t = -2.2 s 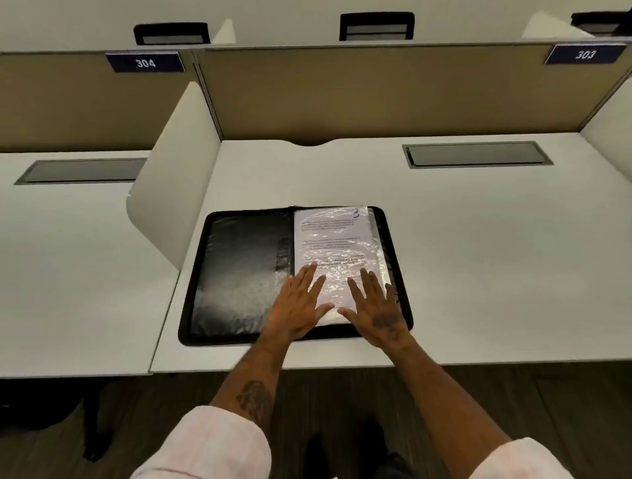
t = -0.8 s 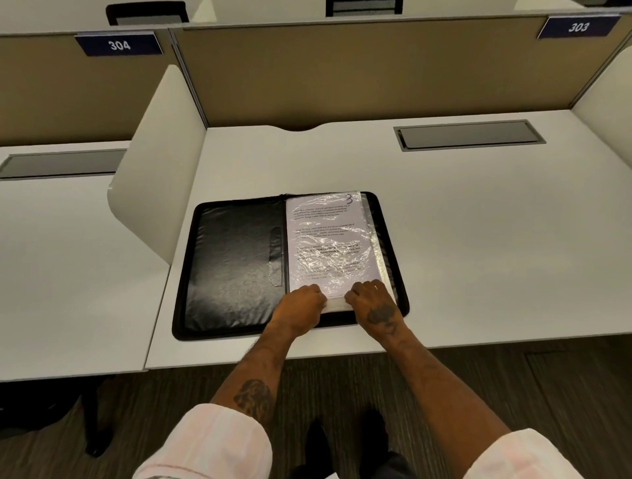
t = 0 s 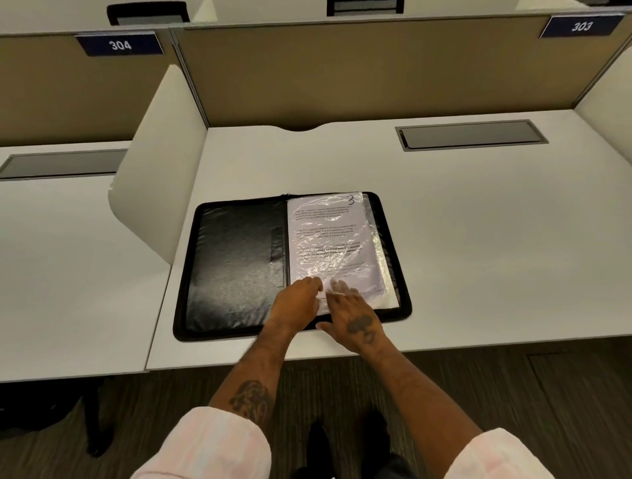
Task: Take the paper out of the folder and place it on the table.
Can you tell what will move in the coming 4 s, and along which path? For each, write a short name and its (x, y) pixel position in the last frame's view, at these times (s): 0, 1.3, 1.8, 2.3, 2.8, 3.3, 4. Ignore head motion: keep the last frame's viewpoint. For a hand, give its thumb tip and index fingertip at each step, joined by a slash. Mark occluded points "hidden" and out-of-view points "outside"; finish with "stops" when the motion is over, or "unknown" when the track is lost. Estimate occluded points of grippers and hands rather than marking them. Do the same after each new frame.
printed sheet marked 3: (332, 245) (333, 267) (338, 288) (347, 333) (396, 240) (436, 241) (441, 251)
clear plastic sleeve: (336, 252) (335, 258) (333, 260) (291, 257) (246, 274) (244, 268) (243, 263)
left hand: (318, 297)/(319, 289) (317, 300)/(316, 298) (334, 282)/(325, 286) (291, 277)/(290, 295) (213, 289)/(220, 296) (199, 301)/(196, 280) (221, 303)/(207, 295)
right hand: (318, 324)/(330, 290) (345, 309)/(347, 318) (339, 339)/(342, 343) (379, 324)/(384, 329) (472, 232)/(462, 234) (465, 274)/(462, 276) (443, 289)/(458, 296)

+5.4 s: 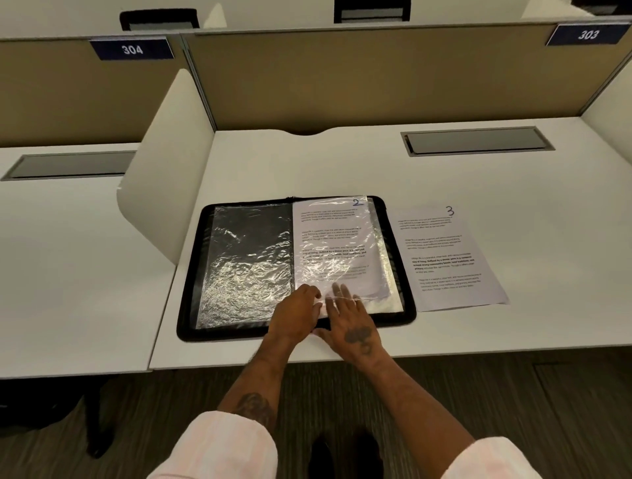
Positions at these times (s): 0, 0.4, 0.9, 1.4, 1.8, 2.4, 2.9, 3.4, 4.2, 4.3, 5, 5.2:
printed sheet marked 2: (338, 247) (339, 260) (340, 268) (337, 265) (334, 265) (294, 306) (358, 245) (440, 218) (442, 256) stops
clear plastic sleeve: (342, 255) (343, 255) (344, 256) (341, 256) (333, 256) (291, 243) (245, 277) (241, 270) (245, 265) stops
left hand: (319, 302)/(318, 293) (320, 305)/(318, 302) (324, 299)/(317, 297) (319, 297)/(313, 301) (321, 294)/(313, 295) (286, 283)/(280, 291) (214, 294)/(220, 303) (194, 315)/(197, 303) (223, 302)/(216, 293) (256, 291)/(253, 278) (331, 301)/(324, 299) (324, 293)/(319, 295)
right hand: (315, 330)/(332, 304) (320, 336)/(338, 324) (357, 318)/(355, 339) (346, 308)/(345, 320) (336, 313)/(342, 312) (300, 331)/(320, 349) (432, 192)/(463, 221) (487, 249)/(482, 254) (434, 274)/(448, 279) (384, 283)/(395, 274) (354, 310)/(354, 286) (344, 307)/(342, 295)

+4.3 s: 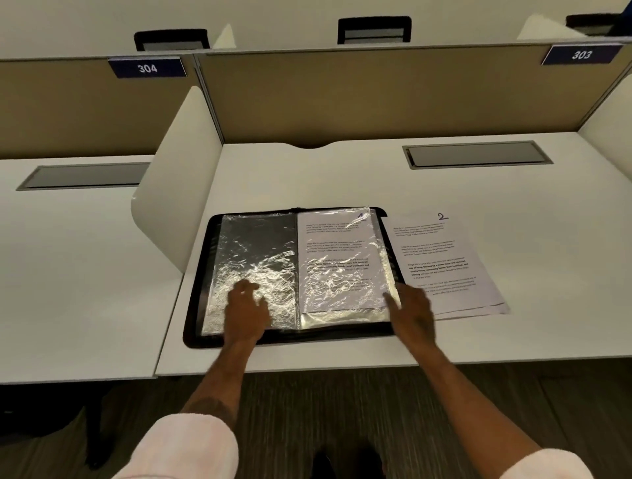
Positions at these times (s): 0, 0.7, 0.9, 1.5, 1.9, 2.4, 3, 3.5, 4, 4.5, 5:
printed sheet marked 1: (341, 260) (341, 260) (341, 260) (342, 272) (342, 278) (340, 278) (334, 273) (286, 323) (373, 232) (456, 249) (452, 267)
clear plastic sleeve: (345, 268) (345, 268) (343, 265) (345, 265) (345, 265) (342, 265) (335, 249) (271, 253) (251, 278) (253, 273) (254, 271)
left hand: (262, 299)/(258, 286) (334, 309)/(327, 308) (328, 301)/(323, 304) (329, 309)/(329, 294) (335, 306)/(335, 299) (328, 297)/(327, 302) (327, 282)/(321, 282) (255, 294)/(256, 298) (219, 308)/(211, 295) (213, 309)/(215, 317) (212, 321)/(207, 311)
right hand: (387, 292)/(397, 283) (357, 319)/(357, 295) (347, 315)/(346, 303) (320, 346)/(337, 329) (329, 343)/(341, 347) (343, 322)/(340, 331) (322, 318)/(328, 323) (305, 354)/(332, 365) (448, 221)/(441, 227) (477, 279)/(474, 277) (464, 292)/(469, 305)

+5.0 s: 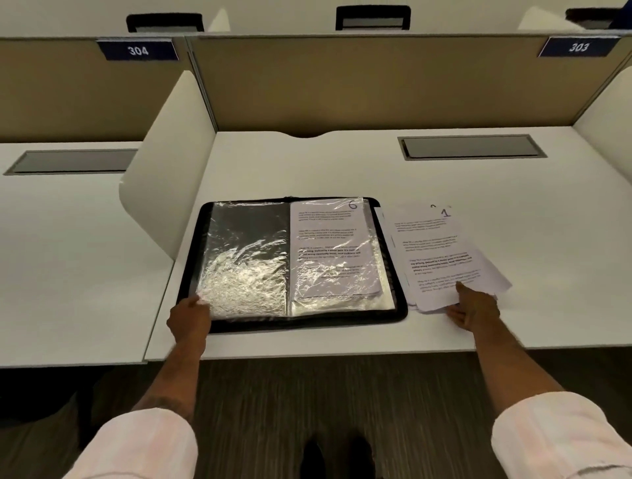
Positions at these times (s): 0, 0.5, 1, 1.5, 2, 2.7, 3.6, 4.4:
printed sheet marked 6: (333, 248) (333, 248) (333, 248) (333, 247) (334, 264) (333, 268) (294, 293) (380, 220)
clear plastic sleeve: (338, 256) (338, 256) (336, 255) (337, 254) (337, 254) (335, 255) (302, 233) (241, 264)
left hand: (201, 308)/(197, 297) (318, 307)/(314, 289) (325, 304)/(321, 300) (313, 290)/(312, 296) (317, 294)/(315, 293) (316, 290)/(311, 294) (286, 280)/(280, 289) (207, 300)/(200, 288)
right hand: (454, 282)/(459, 295) (343, 310)/(354, 289) (339, 332)/(348, 307) (321, 329)/(326, 303) (317, 342)/(332, 328) (335, 312)/(332, 322) (295, 333)/(311, 332) (453, 213)/(450, 227)

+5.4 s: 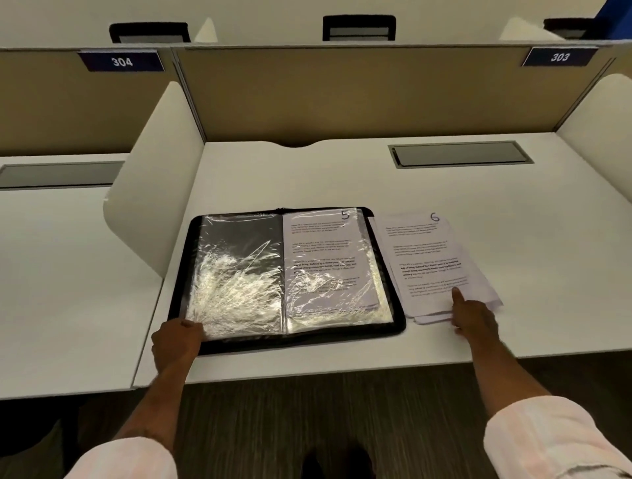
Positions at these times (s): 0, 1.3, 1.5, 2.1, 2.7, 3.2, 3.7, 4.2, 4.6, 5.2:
printed sheet marked 5: (329, 261) (329, 261) (328, 258) (329, 280) (329, 281) (322, 271) (274, 309) (327, 278) (425, 211) (435, 265)
clear plastic sleeve: (334, 270) (332, 267) (332, 266) (332, 269) (331, 268) (321, 253) (275, 245) (220, 266) (238, 277) (239, 275)
left hand: (195, 328)/(193, 333) (309, 299)/(307, 304) (312, 302)/(308, 306) (318, 317)/(319, 310) (312, 307)/(310, 311) (322, 289)/(316, 290) (259, 296)/(257, 293) (206, 315)/(192, 297) (196, 326)/(203, 314) (192, 335)/(201, 343)
right hand: (458, 288)/(458, 317) (329, 328)/(326, 319) (311, 343)/(322, 311) (322, 355)/(331, 347) (337, 322)/(335, 333) (317, 317)/(324, 326) (279, 359)/(298, 359) (366, 212)/(388, 233) (463, 240)/(459, 238) (451, 290)/(457, 301)

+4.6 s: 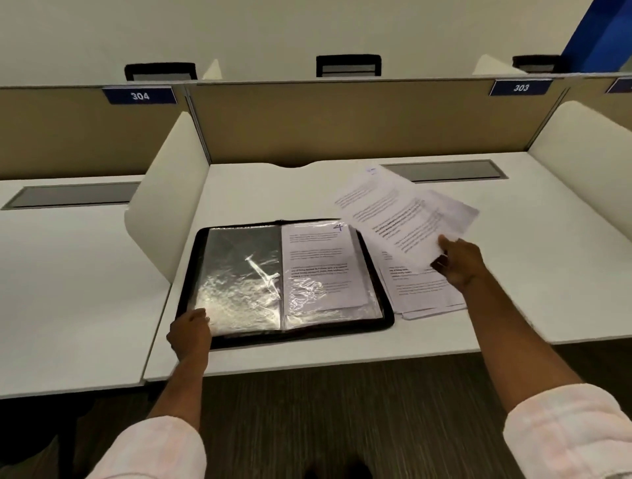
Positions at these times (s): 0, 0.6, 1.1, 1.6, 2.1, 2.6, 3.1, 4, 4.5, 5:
printed sheet marked 5: (406, 215) (420, 267) stops
printed sheet marked 4: (324, 267) (324, 267) (324, 267) (324, 267) (318, 249) (318, 263) (320, 260) (327, 291) (311, 352) (374, 238)
clear plastic sleeve: (329, 275) (329, 275) (329, 275) (326, 270) (326, 268) (325, 270) (324, 267) (322, 253) (251, 253) (238, 279)
left hand: (203, 321)/(210, 310) (199, 330)/(207, 337) (300, 312)/(294, 295) (306, 306)/(303, 308) (307, 305)/(307, 305) (311, 310)/(307, 308) (307, 302)/(303, 305) (309, 281)/(301, 290) (224, 292)/(227, 305) (198, 317)/(190, 302)
right hand: (437, 238)/(435, 237) (434, 288)/(441, 299) (327, 314)/(334, 297) (329, 321)/(335, 293) (305, 336)/(318, 301) (314, 345)/(323, 339) (330, 318)/(328, 327) (312, 332)/(322, 342) (322, 295)/(343, 317) (426, 251)/(418, 247)

